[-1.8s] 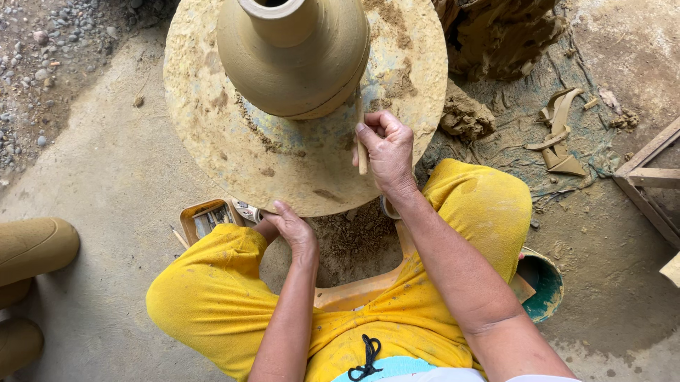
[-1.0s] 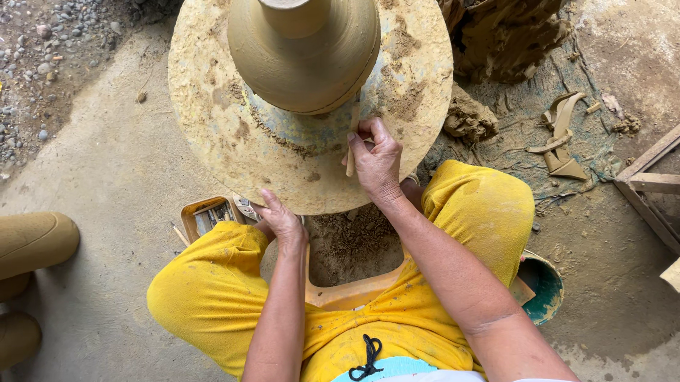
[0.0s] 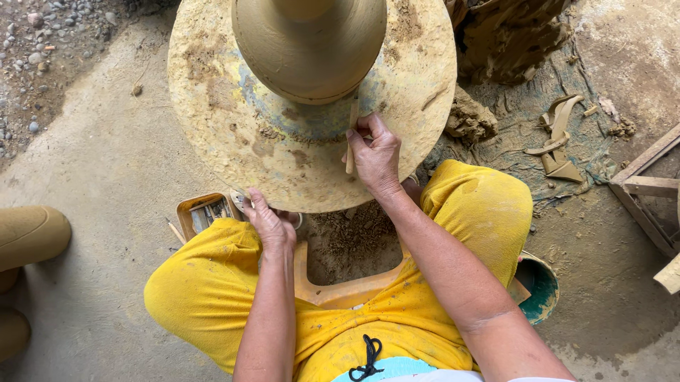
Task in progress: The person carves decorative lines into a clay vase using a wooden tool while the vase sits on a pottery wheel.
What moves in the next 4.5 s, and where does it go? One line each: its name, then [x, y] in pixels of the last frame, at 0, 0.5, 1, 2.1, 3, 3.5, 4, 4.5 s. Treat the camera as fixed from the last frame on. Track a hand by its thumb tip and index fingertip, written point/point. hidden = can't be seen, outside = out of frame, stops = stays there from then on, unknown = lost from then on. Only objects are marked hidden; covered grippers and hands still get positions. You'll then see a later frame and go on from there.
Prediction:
clay vase: [309, 42] [310, 42] [306, 42] [303, 38] [297, 42] [318, 13] outside outside
round pottery wheel: [312, 79] [313, 78] [313, 78] [315, 76] [314, 78] [324, 66] [316, 69] [300, 36]
wooden-handled carving tool: [352, 133] [349, 132] [352, 131] [346, 135] [346, 134] [394, 134] [427, 131] [442, 122]
left hand: [251, 193]/[247, 193] [316, 198]/[290, 197] [251, 202]/[256, 198] [306, 201]/[284, 199] [341, 197]/[323, 198] [358, 224]/[361, 242] [348, 223]/[299, 191] [366, 214]/[362, 210]
right hand: [349, 129]/[352, 130] [346, 127]/[348, 127] [350, 123]/[351, 125] [345, 128]/[345, 128] [346, 124]/[345, 127] [395, 128]/[393, 127] [424, 130]/[429, 113] [447, 126]/[436, 115]

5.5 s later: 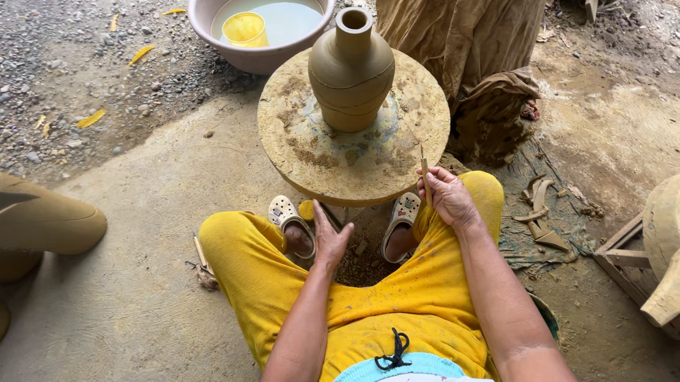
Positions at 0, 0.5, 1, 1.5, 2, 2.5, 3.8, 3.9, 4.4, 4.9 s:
clay vase: [352, 72] [353, 78] [351, 79] [355, 88] [357, 73] [358, 82] [358, 82] [358, 82] [355, 86] [364, 83]
round pottery wheel: [354, 122] [355, 125] [352, 125] [359, 125] [367, 107] [369, 116] stops
wooden-handled carving tool: [425, 177] [426, 181] [425, 175] [413, 150] [402, 138] [397, 141] [392, 144] stops
left hand: [353, 223]/[310, 200] [380, 237]/[345, 195] [378, 268]/[373, 242] [358, 227]/[360, 226] [289, 171]/[262, 174] [266, 160]/[252, 159] [259, 154]/[264, 159] [259, 155]/[263, 160] [262, 164]/[265, 168] [285, 187]/[270, 192]
right hand: [429, 175]/[421, 171] [429, 179]/[421, 175] [428, 178]/[420, 172] [418, 161]/[417, 148] [404, 144]/[400, 140] [400, 144]/[397, 142] [393, 147]/[391, 146] stops

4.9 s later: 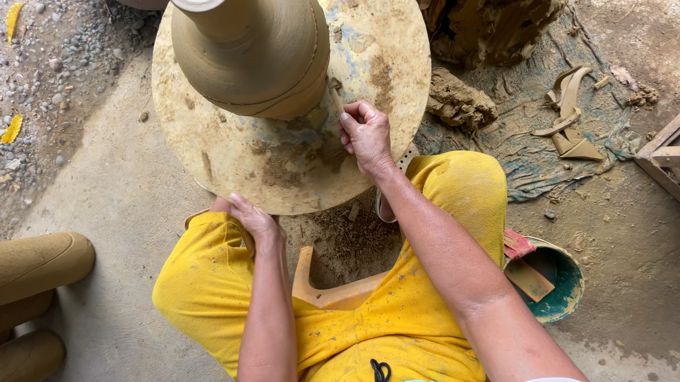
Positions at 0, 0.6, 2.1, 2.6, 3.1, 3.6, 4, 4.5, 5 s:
clay vase: [251, 51] [257, 53] [258, 52] [260, 53] [253, 57] [246, 62] [243, 63] [238, 63] [236, 68]
wooden-handled carving tool: [340, 107] [341, 110] [336, 112] [335, 113] [329, 114] [329, 128] [329, 128] [325, 114] [326, 116]
left hand: [231, 196]/[224, 196] [229, 203]/[232, 201] [267, 203]/[259, 209] [290, 208]/[277, 206] [221, 204]/[221, 198] [214, 206]/[225, 195] [216, 202]/[220, 196] [291, 208]/[273, 211] [228, 199]/[220, 197]
right hand: [341, 113]/[338, 113] [343, 116]/[341, 116] [338, 118]/[336, 118] [335, 117]/[334, 117] [330, 119]/[328, 118] stops

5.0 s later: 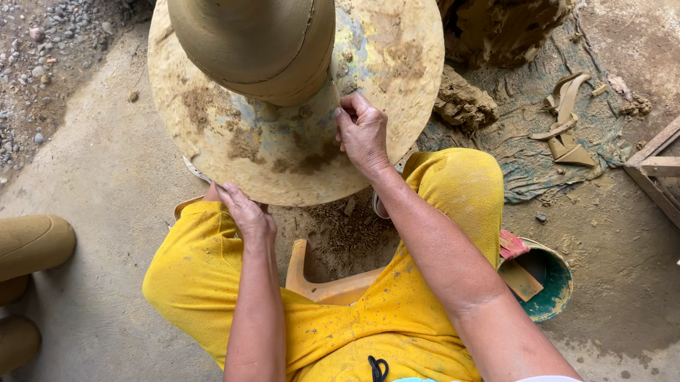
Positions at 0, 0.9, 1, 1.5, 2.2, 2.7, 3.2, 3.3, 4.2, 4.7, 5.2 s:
clay vase: [253, 45] [275, 26] [286, 17] outside outside outside outside outside outside outside outside
round pottery wheel: [295, 70] [304, 52] [309, 45] [302, 43] [303, 17] [296, 31] [303, 19] [305, 18] [302, 14] [296, 25] [298, 22]
wooden-handled carving tool: [337, 104] [378, 113] [397, 107] [402, 84] [395, 61] [394, 61] [398, 49] [399, 49] [398, 40] [401, 40] [407, 33]
left hand: [227, 184]/[217, 182] [276, 198]/[272, 194] [270, 193]/[283, 195] [343, 199]/[303, 168] [361, 189]/[336, 173] [327, 179]/[279, 165] [363, 211]/[347, 180] [361, 212]/[347, 180] [361, 208]/[347, 182] [332, 185]/[278, 163] [362, 198]/[320, 161]
right hand: [337, 109]/[336, 110] [377, 109]/[374, 107] [396, 101]/[395, 97] [401, 84]/[399, 72] [392, 58]/[388, 50] [393, 63]/[387, 52] [399, 62]/[395, 52] [400, 62]/[395, 53] [402, 61]/[395, 50] [403, 58]/[400, 44] [410, 53]/[410, 41]

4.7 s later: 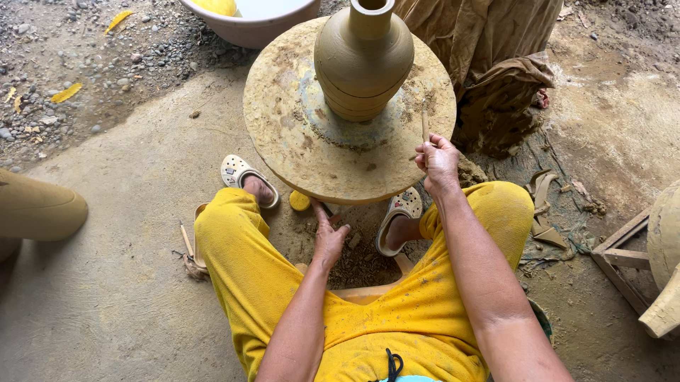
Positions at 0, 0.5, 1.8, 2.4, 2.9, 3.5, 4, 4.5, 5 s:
clay vase: [363, 57] [363, 54] [358, 53] [356, 53] [354, 54] [355, 60] [367, 119] [370, 125] [364, 209]
round pottery wheel: [350, 107] [351, 106] [347, 108] [349, 106] [350, 106] [351, 108] [317, 164] stops
wooden-handled carving tool: [426, 132] [430, 129] [428, 128] [426, 126] [433, 130] [439, 125] [434, 126] [441, 116] [451, 219]
left hand: [348, 227]/[307, 197] [370, 247]/[342, 205] [369, 246]/[365, 219] [364, 262]/[356, 233] [364, 262]/[357, 233] [363, 267]/[351, 267] [275, 139]/[288, 119] [275, 132]/[298, 109] [247, 218]/[293, 204]
right hand: [426, 143]/[424, 134] [430, 142]/[431, 135] [431, 140]/[430, 135] [428, 141]/[429, 134] [434, 139]/[431, 134] [428, 132]/[416, 134] [425, 127]/[414, 122] [419, 134]/[405, 121] [453, 223]/[429, 213]

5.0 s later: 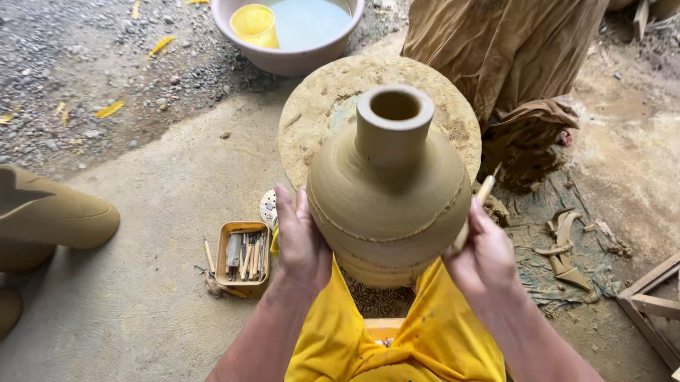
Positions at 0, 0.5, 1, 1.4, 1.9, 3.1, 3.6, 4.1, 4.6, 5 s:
clay vase: [389, 191] [385, 236] [389, 236] [376, 229] [389, 226] [389, 226] [389, 226] [388, 212] stops
wooden-handled carving tool: [477, 205] [462, 260] [458, 260] [461, 254] [431, 297] [470, 321] [439, 258] [367, 243] [358, 248] [358, 249]
left hand: [275, 192]/[317, 182] [289, 208]/[343, 206] [292, 212]/[320, 212] [276, 230]/[295, 204] [429, 325]/[424, 282] [408, 327]/[404, 321] [330, 283]/[327, 294] [379, 304]/[334, 250] stops
right hand: [480, 208]/[455, 197] [461, 256]/[441, 259] [460, 255]/[442, 250] [463, 245]/[428, 241] [445, 307]/[451, 266] [455, 335]/[435, 318] [415, 281]/[410, 280] [355, 264]/[367, 247] [350, 266]/[364, 255] [348, 267]/[364, 258]

